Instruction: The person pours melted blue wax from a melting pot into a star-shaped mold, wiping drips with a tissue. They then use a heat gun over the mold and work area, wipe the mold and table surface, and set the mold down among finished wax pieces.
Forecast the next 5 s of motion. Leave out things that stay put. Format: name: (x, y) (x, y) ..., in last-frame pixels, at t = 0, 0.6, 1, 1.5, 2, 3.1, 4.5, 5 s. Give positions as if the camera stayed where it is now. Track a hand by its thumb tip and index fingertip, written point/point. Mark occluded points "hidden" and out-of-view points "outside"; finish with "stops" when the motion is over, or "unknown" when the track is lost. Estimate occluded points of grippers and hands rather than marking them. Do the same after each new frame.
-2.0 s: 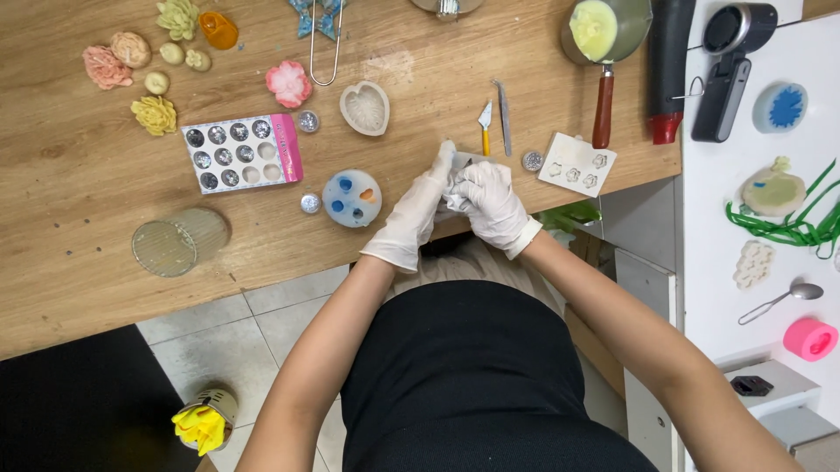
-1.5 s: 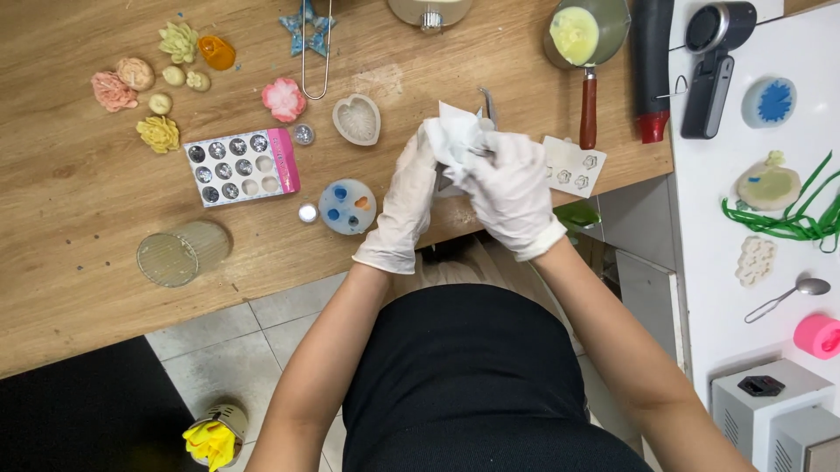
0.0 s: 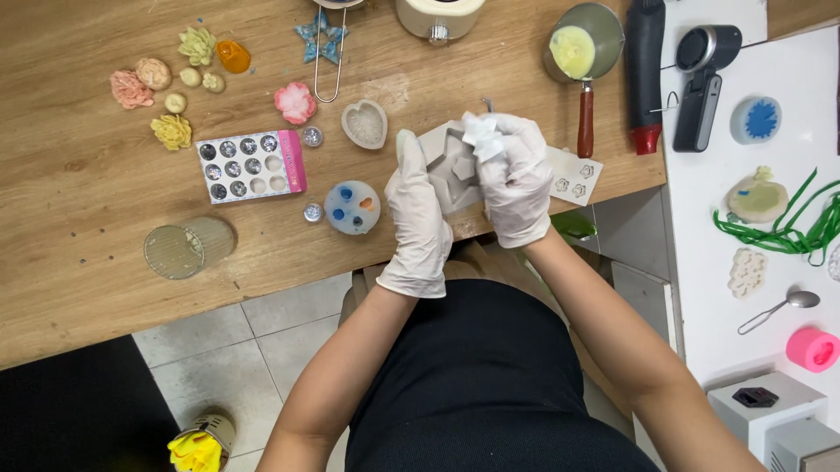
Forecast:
gray star-shaped silicone mold: (449, 167) (451, 148) (441, 141) (441, 148) (431, 162) (451, 180) (461, 180) (477, 180)
crumpled white tissue: (482, 136) (468, 160) (467, 157) (458, 137) (459, 140) (461, 183) (453, 226) (477, 225)
left hand: (405, 140)/(436, 132) (423, 135)/(445, 144) (403, 123)/(426, 129) (419, 129)/(442, 138) (408, 135)/(435, 154) (438, 134)/(451, 156) (437, 151)/(450, 177) (451, 156)/(470, 186)
right hand: (473, 158)/(473, 151) (464, 181)/(464, 164) (464, 174)/(463, 173) (461, 142)/(460, 131) (459, 164)/(460, 151) (459, 186)/(458, 177) (456, 238)/(456, 225) (468, 229)/(465, 220)

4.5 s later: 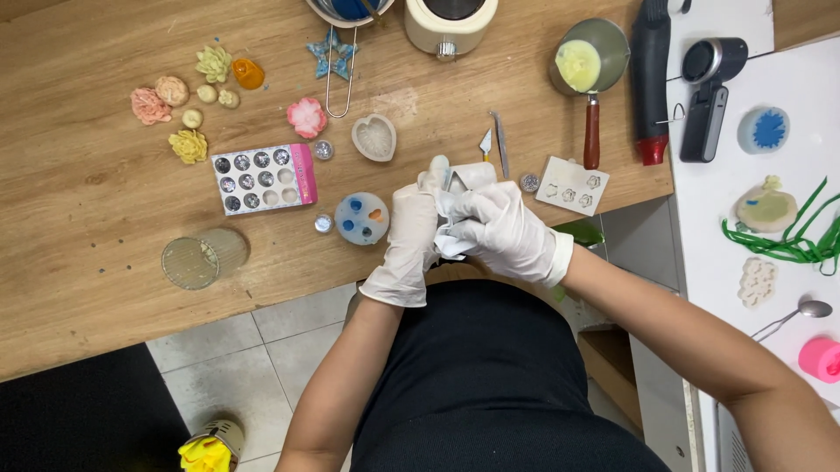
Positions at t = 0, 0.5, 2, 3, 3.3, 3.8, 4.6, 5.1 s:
gray star-shaped silicone mold: (462, 190) (477, 191) (452, 193) (406, 217) (407, 228) (398, 218) (346, 220) (414, 202)
crumpled white tissue: (453, 233) (477, 233) (460, 154) (393, 177) (397, 171) (344, 226) (372, 190) (388, 250)
left hand: (439, 162)/(452, 187) (452, 167)/(470, 196) (434, 153)/(443, 182) (343, 168)/(392, 152) (383, 187)/(412, 224) (278, 182)/(373, 175) (317, 191)/(346, 172) (368, 189)/(388, 187)
right hand: (456, 245)/(455, 232) (467, 237)/(464, 227) (466, 161)/(451, 160) (393, 179)/(391, 179) (395, 171)/(402, 174) (350, 247)/(331, 214) (365, 214)/(371, 193) (394, 272)/(375, 235)

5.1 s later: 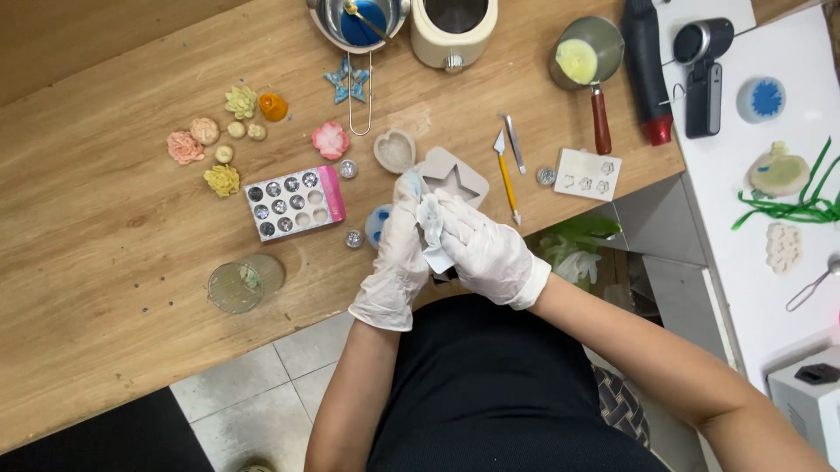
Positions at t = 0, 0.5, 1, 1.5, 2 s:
gray star-shaped silicone mold: (450, 186) (467, 153) (432, 214) (473, 181) (454, 185)
crumpled white tissue: (434, 231) (546, 126) (478, 195) stops
left hand: (404, 179)/(422, 176) (424, 146)/(444, 126) (414, 212)/(397, 209) (490, 196)/(466, 198) (442, 231)/(374, 225)
right hand: (444, 250)/(427, 213) (554, 121)/(535, 125) (586, 148)/(580, 133) (764, 143)/(787, 119) (557, 187)/(542, 171)

